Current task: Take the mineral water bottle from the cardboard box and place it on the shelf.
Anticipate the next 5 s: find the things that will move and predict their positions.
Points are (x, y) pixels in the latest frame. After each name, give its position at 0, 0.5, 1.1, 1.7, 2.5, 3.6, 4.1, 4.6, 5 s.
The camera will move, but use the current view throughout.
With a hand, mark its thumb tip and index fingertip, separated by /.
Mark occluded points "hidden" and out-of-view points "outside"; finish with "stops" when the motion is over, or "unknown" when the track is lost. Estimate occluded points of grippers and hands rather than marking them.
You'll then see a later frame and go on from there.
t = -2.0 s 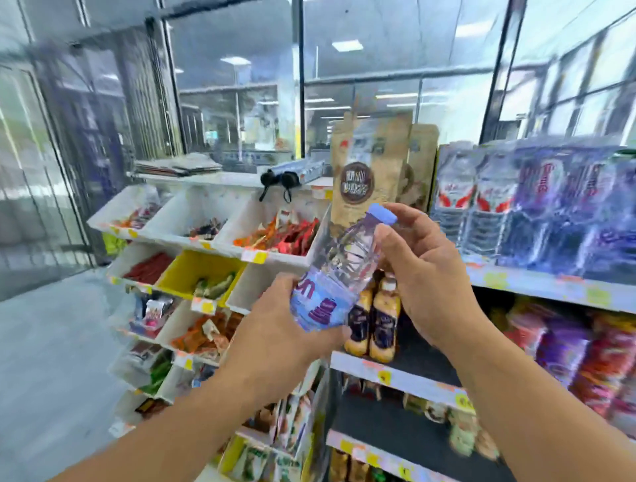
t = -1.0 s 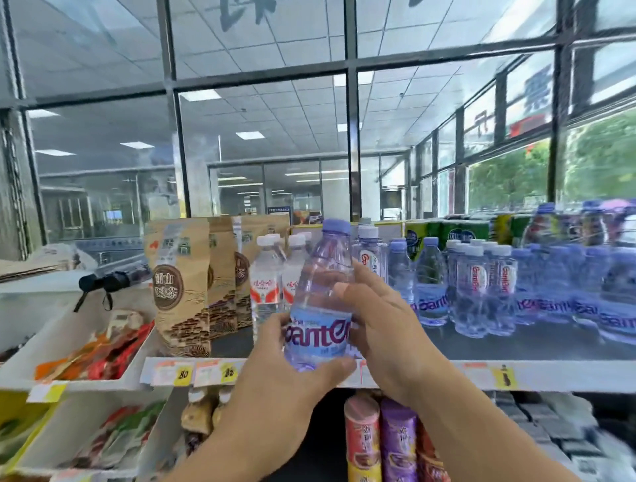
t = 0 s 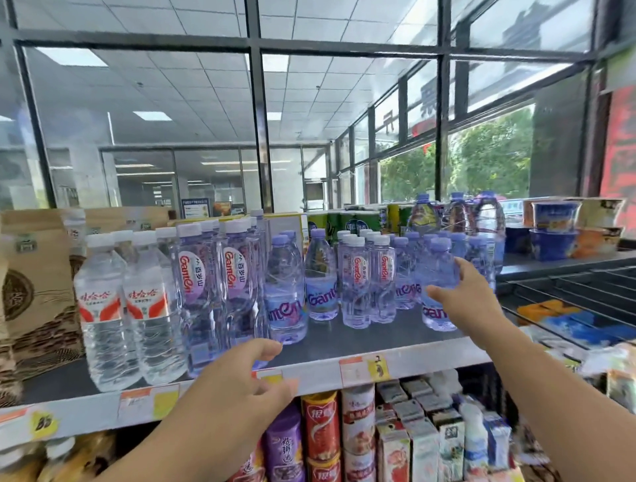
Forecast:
left hand: (297, 372)/(287, 343) (276, 374)/(269, 350) (273, 374)/(268, 352) outside unknown
right hand: (427, 283)/(453, 254) (432, 282)/(456, 263) (410, 271)/(415, 257) outside unknown

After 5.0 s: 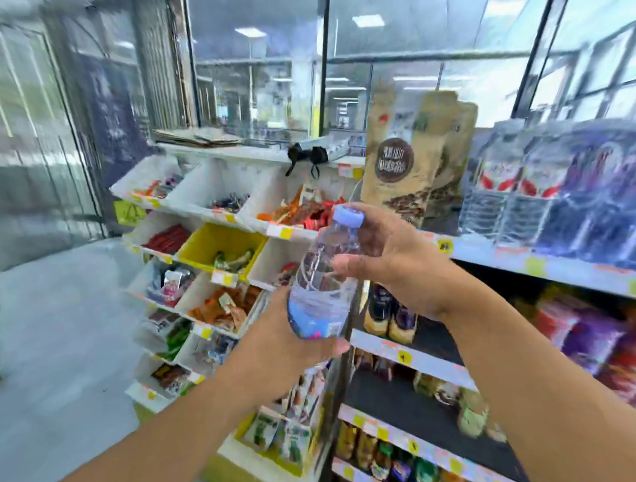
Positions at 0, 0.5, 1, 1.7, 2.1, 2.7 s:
blue-capped Ganten water bottle: (326, 278) (489, 157) (579, 181) outside outside outside
left hand: (348, 349)/(322, 298) (542, 206)/(517, 194) outside/(543, 206) outside/(590, 231) (593, 220)/(566, 216) (602, 228)/(575, 226)
right hand: (332, 270)/(331, 223) (549, 58)/(480, 77) outside/(605, 100) outside outside outside

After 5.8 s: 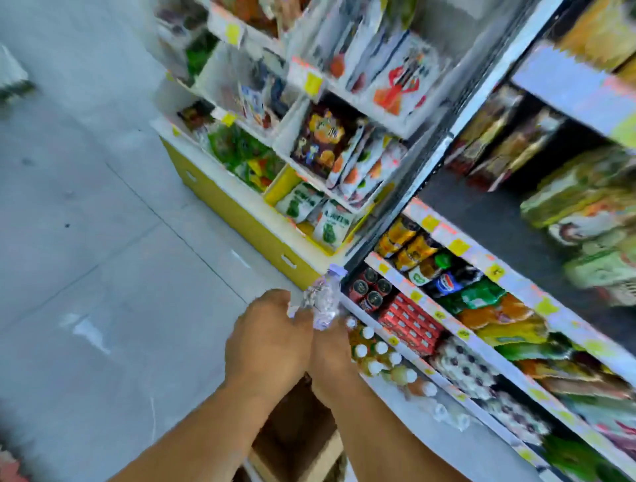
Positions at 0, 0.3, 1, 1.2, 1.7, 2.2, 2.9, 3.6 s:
left hand: (312, 305)/(301, 300) (443, 47)/outside unknown

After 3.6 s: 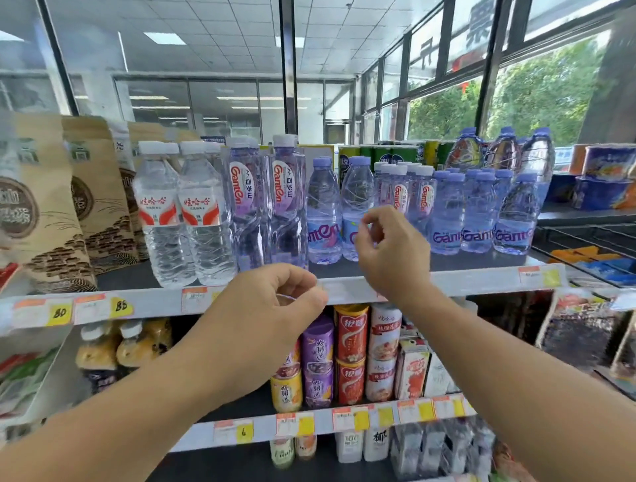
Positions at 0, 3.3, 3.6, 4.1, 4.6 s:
left hand: (325, 286)/(324, 286) outside outside unknown
right hand: (362, 226)/(364, 225) outside unknown

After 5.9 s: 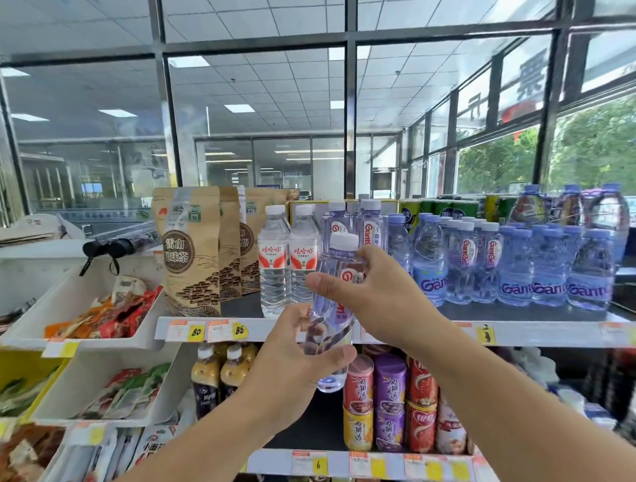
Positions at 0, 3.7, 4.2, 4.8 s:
left hand: (358, 346)/(330, 310) outside unknown

